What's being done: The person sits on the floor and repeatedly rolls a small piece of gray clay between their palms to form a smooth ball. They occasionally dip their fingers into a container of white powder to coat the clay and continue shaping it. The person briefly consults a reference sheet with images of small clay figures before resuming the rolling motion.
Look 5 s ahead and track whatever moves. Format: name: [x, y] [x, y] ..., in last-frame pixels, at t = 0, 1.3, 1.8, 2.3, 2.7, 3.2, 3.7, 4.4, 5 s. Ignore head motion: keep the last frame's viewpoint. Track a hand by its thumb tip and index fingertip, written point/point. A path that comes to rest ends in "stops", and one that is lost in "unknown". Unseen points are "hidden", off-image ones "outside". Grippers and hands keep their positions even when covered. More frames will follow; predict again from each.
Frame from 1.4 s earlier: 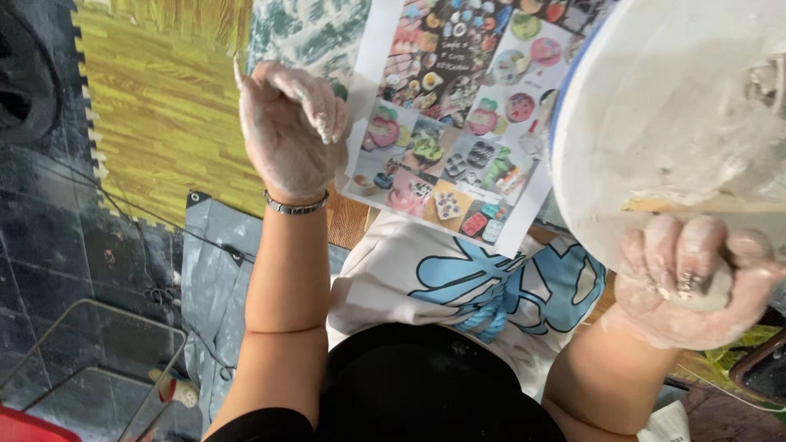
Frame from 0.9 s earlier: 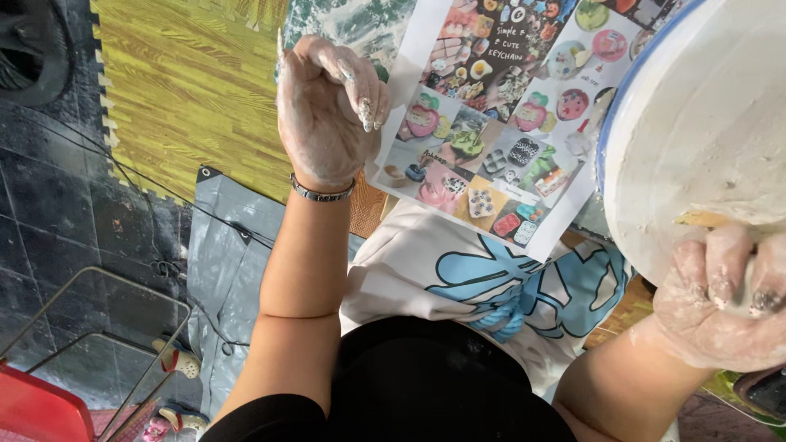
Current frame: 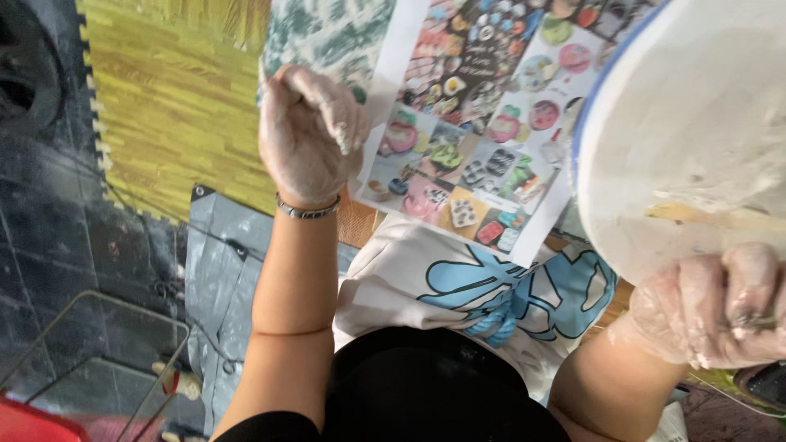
small gray clay ball: hidden [699, 296] [684, 274] [675, 306] [693, 307] [709, 331] [712, 310] [722, 351] [716, 296]
left hand: [258, 78]/[314, 110] [256, 90]/[306, 102] [257, 88]/[303, 101] [258, 91]/[302, 100] [259, 91]/[305, 105] stops
right hand: outside/[760, 334] [747, 311]/[773, 323] [772, 319]/[775, 256] [733, 301]/[772, 259] [733, 307]/[760, 258] outside/[780, 274] [667, 321]/[776, 296] outside/[701, 333] [705, 322]/outside

